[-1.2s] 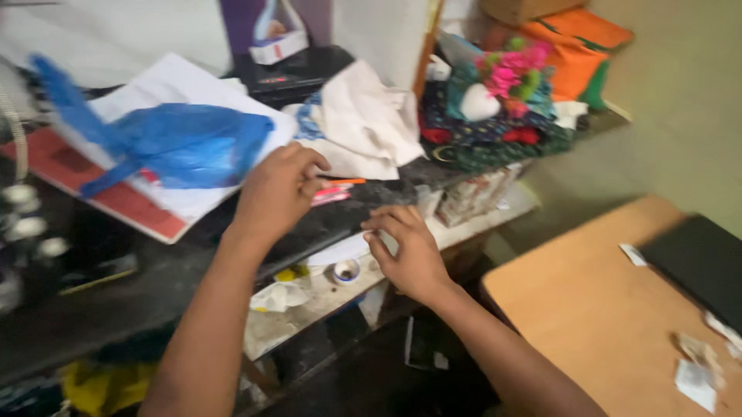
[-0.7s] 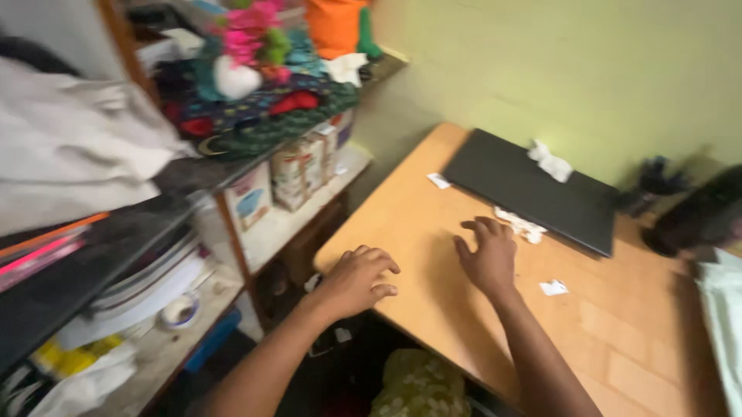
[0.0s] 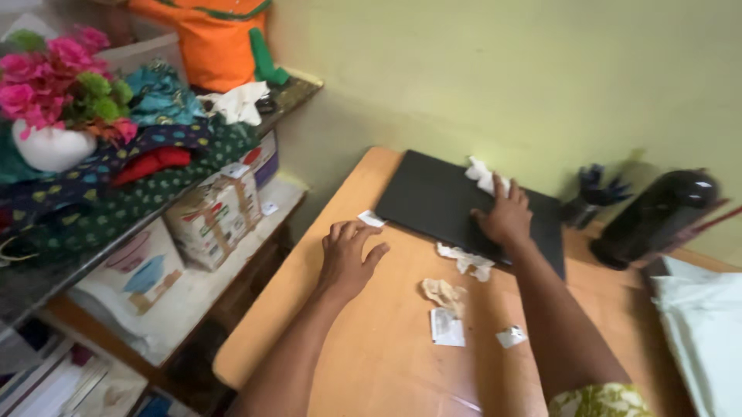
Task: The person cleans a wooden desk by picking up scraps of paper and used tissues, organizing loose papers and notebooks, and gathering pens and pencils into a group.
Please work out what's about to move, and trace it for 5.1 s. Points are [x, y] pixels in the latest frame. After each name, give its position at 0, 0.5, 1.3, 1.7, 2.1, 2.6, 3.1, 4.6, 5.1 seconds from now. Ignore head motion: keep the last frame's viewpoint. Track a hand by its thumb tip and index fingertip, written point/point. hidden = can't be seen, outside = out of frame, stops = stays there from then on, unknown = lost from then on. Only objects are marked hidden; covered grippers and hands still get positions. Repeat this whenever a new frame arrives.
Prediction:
large white tissue: [482, 175] [465, 194] [578, 265] [573, 289] [566, 321] [588, 378] hidden hidden [446, 268]
crumpled beige tissue: [444, 294] [444, 294] [444, 294] [444, 294] [444, 294] [444, 294] [444, 294] [421, 285] [409, 282]
small crumpled white tissue: [454, 254] [454, 254] [454, 254] [454, 254] [454, 254] [454, 254] [451, 266] [447, 328] [432, 360]
small crumpled white tissue: [477, 266] [477, 266] [477, 266] [477, 266] [477, 266] [477, 266] hidden [514, 329] [518, 394]
left hand: [387, 248]/[379, 230] [382, 246]/[375, 232] [381, 259]/[380, 247] [379, 259]/[379, 244] [366, 249]/[367, 245] [325, 315]/[325, 303] [325, 324]/[322, 313] [330, 332]/[327, 319] [334, 333]/[332, 320]
right hand: [473, 214]/[497, 175] [480, 210]/[476, 206] [569, 277]/[583, 259] [564, 278]/[563, 255] [565, 347]/[566, 317] [587, 380]/[586, 369] [468, 277]/[455, 261] [426, 303]/[431, 276] [420, 308]/[420, 287]

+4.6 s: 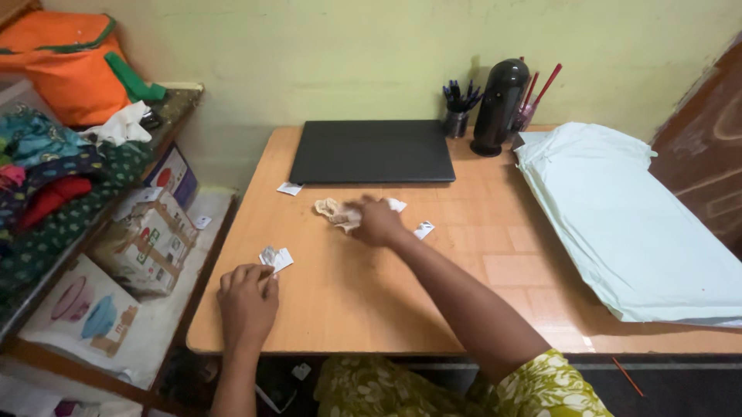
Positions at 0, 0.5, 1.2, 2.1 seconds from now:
large white tissue: hidden [344, 188] [353, 230] [496, 214]
crumpled beige tissue: [333, 211] [317, 208] stops
small crumpled white tissue: [349, 224] [331, 240] stops
small crumpled white tissue: [397, 205] [398, 238] stops
left hand: [274, 278]/[269, 270] [277, 277]/[272, 269] [326, 272]/[305, 242] [313, 273]/[313, 253]
right hand: [349, 228]/[346, 206] [345, 233]/[339, 218] [353, 225]/[358, 216] [522, 215]/[510, 202]

